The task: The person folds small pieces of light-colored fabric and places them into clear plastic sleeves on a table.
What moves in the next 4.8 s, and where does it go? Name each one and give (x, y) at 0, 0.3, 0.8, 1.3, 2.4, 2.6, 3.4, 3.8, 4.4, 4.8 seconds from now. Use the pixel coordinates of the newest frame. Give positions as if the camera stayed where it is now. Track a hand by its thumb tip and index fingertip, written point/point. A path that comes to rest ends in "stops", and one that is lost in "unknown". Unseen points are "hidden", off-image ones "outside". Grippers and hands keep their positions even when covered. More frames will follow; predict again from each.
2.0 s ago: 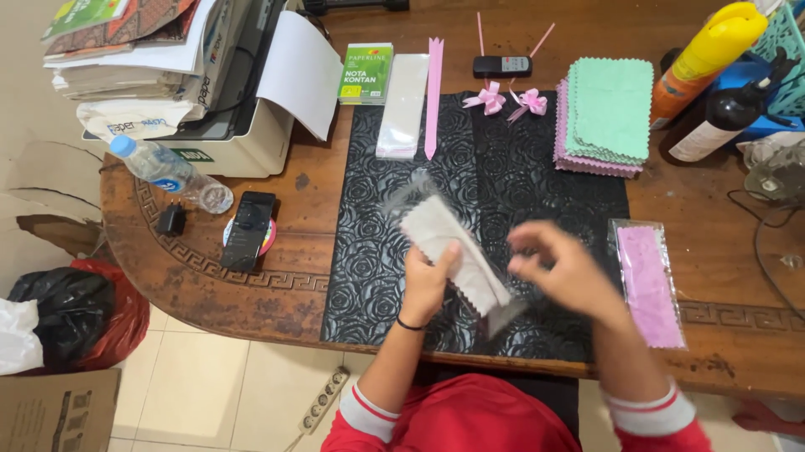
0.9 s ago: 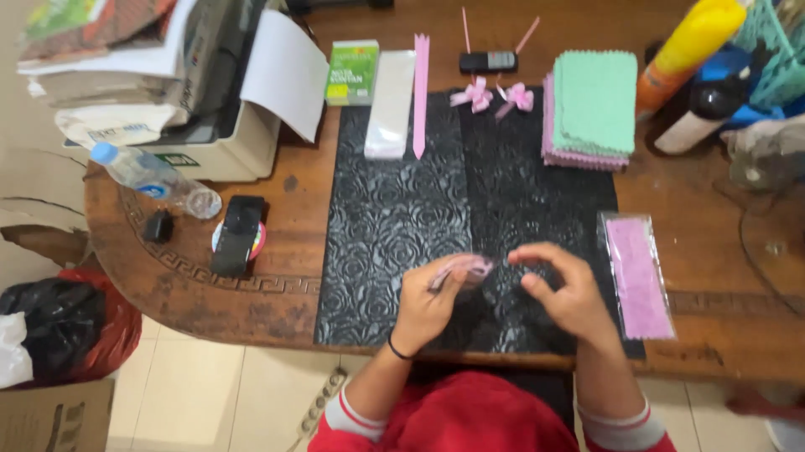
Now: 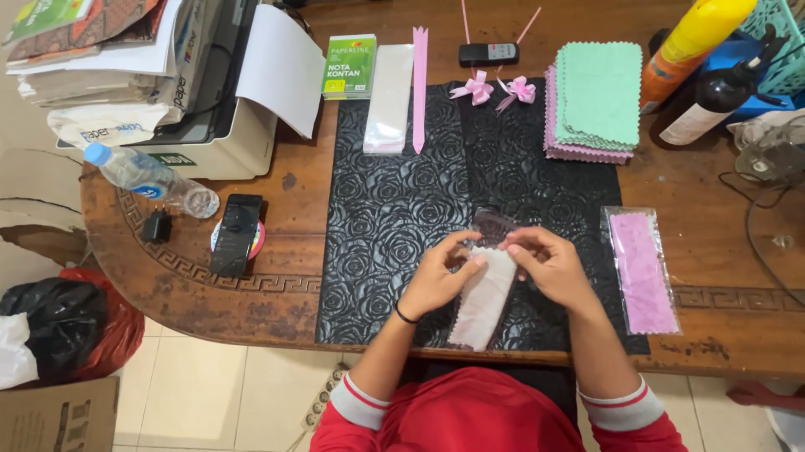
whitish cloth in a clear plastic sleeve: (484, 291) (482, 289) (485, 291) (485, 295) (484, 304) (483, 304) (488, 302) (496, 303) (512, 302) (714, 299)
left hand: (482, 261)/(478, 234) (478, 250)/(470, 223) (474, 233)/(472, 222) (465, 238)/(472, 242) (469, 255)/(464, 224) (468, 250)/(467, 234) (471, 249)/(466, 230) (480, 257)/(475, 236) (480, 266)/(468, 234) (420, 281)/(419, 274)
right hand: (510, 248)/(508, 235) (508, 245)/(505, 230) (509, 233)/(506, 222) (513, 239)/(510, 247) (500, 258)/(506, 243) (505, 258)/(502, 260) (521, 254)/(519, 244) (511, 250)/(516, 233) (522, 272)/(525, 263) (748, 264)/(760, 258)

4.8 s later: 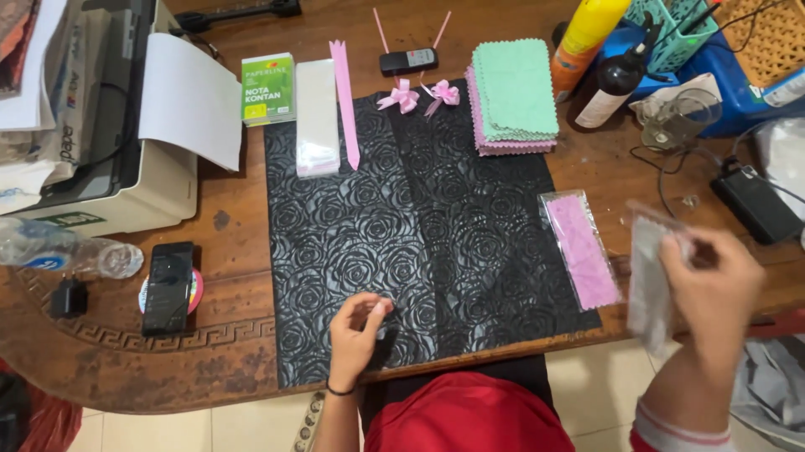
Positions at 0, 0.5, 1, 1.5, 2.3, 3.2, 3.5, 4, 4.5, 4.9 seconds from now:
whitish cloth in a clear plastic sleeve: (652, 279) (575, 243) (581, 235) (593, 234) (601, 235) (594, 246) stops
mint green cloth with zigzag edges: (517, 85) (517, 85) (517, 85) (517, 85) (517, 85) (517, 85) (517, 84) (521, 84) (535, 99) (505, 313)
left hand: (380, 307)/(379, 300) (374, 318)/(374, 313) (371, 322)/(370, 317) (375, 322)/(374, 317) (383, 321)/(382, 316) (342, 345)/(334, 335) (345, 335)/(332, 321) (357, 319)/(338, 297) (433, 289)/(424, 263) (483, 344)/(451, 264)
right hand: (673, 238)/(681, 231) (557, 213)/(568, 205) (573, 256)/(590, 236) (585, 267)/(590, 247) (584, 251)/(582, 233) (489, 148)/(484, 135) (502, 124)/(505, 123) (515, 117)/(513, 120) (573, 76)/(571, 79) (501, 279)/(497, 275)

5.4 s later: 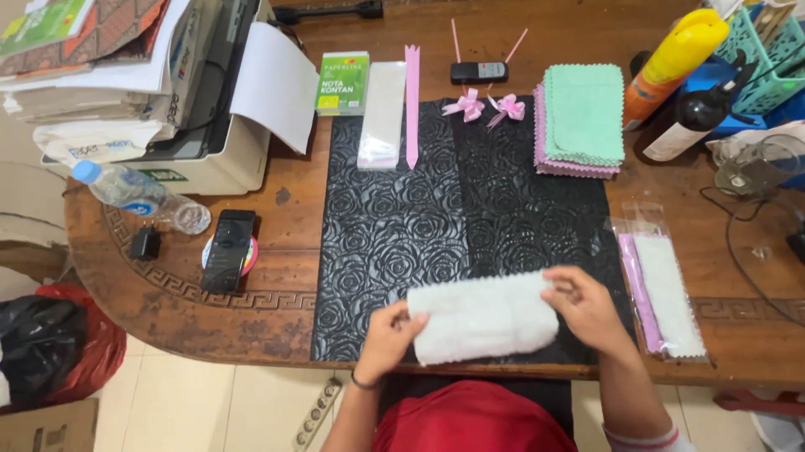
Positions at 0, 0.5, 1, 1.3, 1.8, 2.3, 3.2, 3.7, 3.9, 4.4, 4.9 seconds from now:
mint green cloth with zigzag edges: (482, 318) (466, 274) (463, 279) (467, 272) stops
clear plastic sleeve: (382, 116) (382, 116) (382, 116) (382, 116) (382, 116) (382, 116) (379, 113) (440, 272) (470, 323) (475, 326) (484, 322)
left hand: (425, 317)/(426, 311) (424, 322)/(424, 303) (424, 304)/(422, 305) (421, 267)/(421, 266) (419, 262)/(416, 262) (456, 320)/(455, 288) (384, 162)/(373, 168) (444, 252)/(448, 259) (479, 288)/(471, 315) (464, 324)/(467, 328) (469, 331)/(465, 321)
right hand: (544, 294)/(544, 278) (513, 315)/(509, 300) (517, 305)/(514, 302) (516, 267)/(510, 253) (507, 254)/(509, 243) (493, 284)/(489, 279) (493, 292)/(487, 278) (495, 274)/(496, 236) (488, 287)/(484, 259) (493, 293)/(493, 279) (502, 298)/(509, 279)

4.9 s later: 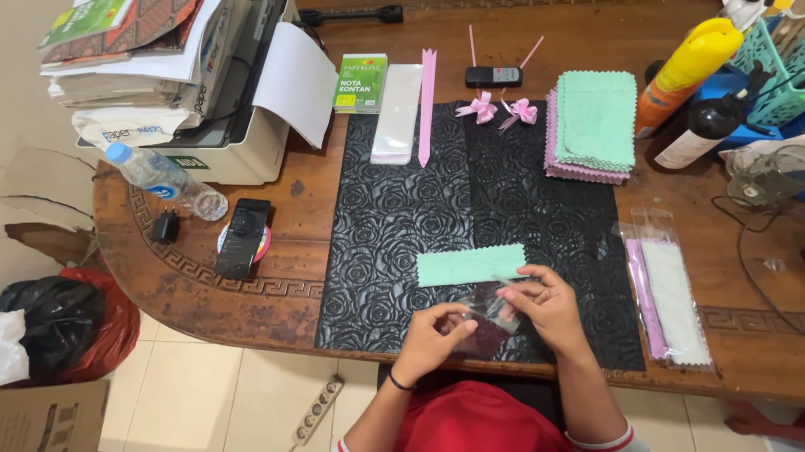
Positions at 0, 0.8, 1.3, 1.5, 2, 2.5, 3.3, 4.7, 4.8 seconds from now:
clear plastic sleeve: (488, 316) (484, 319) (458, 312) (446, 289) (413, 254) (419, 256) (419, 254) (425, 245) (426, 244)
left hand: (473, 324)/(470, 314) (456, 329)/(455, 319) (426, 293)/(431, 288) (417, 275)/(421, 271) (476, 262)/(456, 204) (466, 248)/(458, 214) (469, 255)/(459, 217) (461, 260)/(463, 223) (461, 259)/(461, 223)
right hand: (507, 294)/(516, 276) (530, 293)/(540, 277) (518, 269)/(528, 245) (497, 251)/(507, 230) (483, 236)/(494, 220) (484, 235)/(480, 224) (477, 247)/(486, 233) (493, 235)/(498, 236) (491, 240)/(491, 233)

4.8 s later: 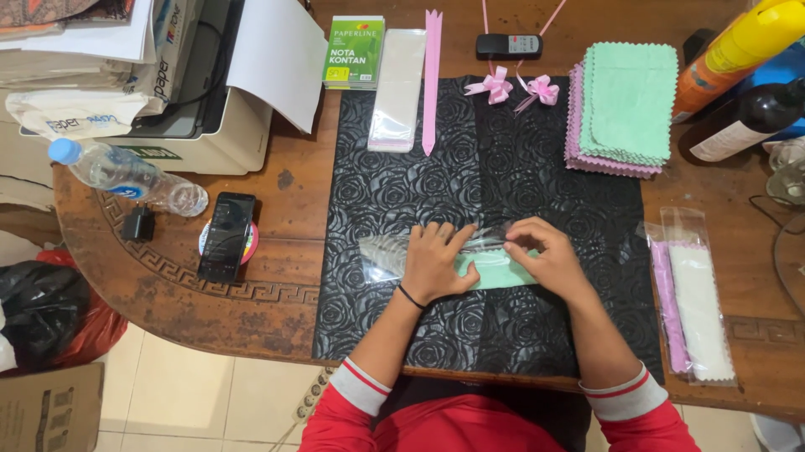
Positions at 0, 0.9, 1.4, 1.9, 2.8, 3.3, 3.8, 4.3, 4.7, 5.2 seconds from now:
clear plastic sleeve: (434, 254) (429, 260) (432, 255) (452, 246) (464, 310) (481, 299) (479, 291) (453, 304) (449, 304) (443, 308)
left hand: (472, 266)/(473, 227) (474, 246)/(475, 243) (477, 245)/(474, 245) (475, 241)/(475, 251) (497, 312)/(488, 269) (471, 303)/(481, 262) (442, 309)/(453, 270) (413, 318)/(418, 273) (415, 316)/(415, 282) (429, 335)/(410, 258)
right hand: (505, 245)/(506, 237) (495, 250)/(493, 233) (497, 257)/(516, 235) (508, 247)/(517, 220) (513, 300)/(499, 312) (549, 294)/(530, 296) (547, 284)/(542, 269) (514, 289)/(516, 279) (511, 290)/(498, 286) (499, 295)/(494, 297)

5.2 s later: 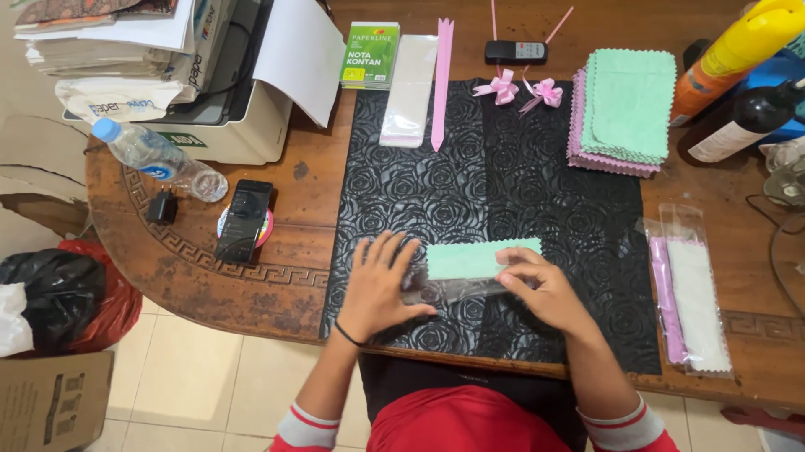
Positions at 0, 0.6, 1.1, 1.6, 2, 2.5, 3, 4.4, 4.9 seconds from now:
mint green cloth with zigzag edges: (482, 259) (482, 259) (482, 260) (485, 261) (483, 260) (537, 259) (544, 277) (563, 280) (561, 283)
clear plastic sleeve: (447, 290) (420, 297) (376, 287) (376, 291) (384, 287) (402, 288) (412, 290) (425, 281) (421, 283)
left hand: (433, 315)/(416, 240) (477, 298)/(471, 256) (426, 280)/(412, 250) (431, 288)/(418, 255) (428, 287)/(414, 254) (442, 291)/(433, 258) (461, 298)/(458, 261) (475, 299)/(476, 265) (482, 308)/(478, 265)
right hand: (501, 279)/(495, 281) (479, 293)/(471, 292) (501, 278)/(497, 260) (485, 279)/(475, 256) (486, 271)/(479, 268) (549, 271)/(533, 267) (551, 284)/(531, 277) (526, 289)/(517, 284) (511, 296)/(508, 290)

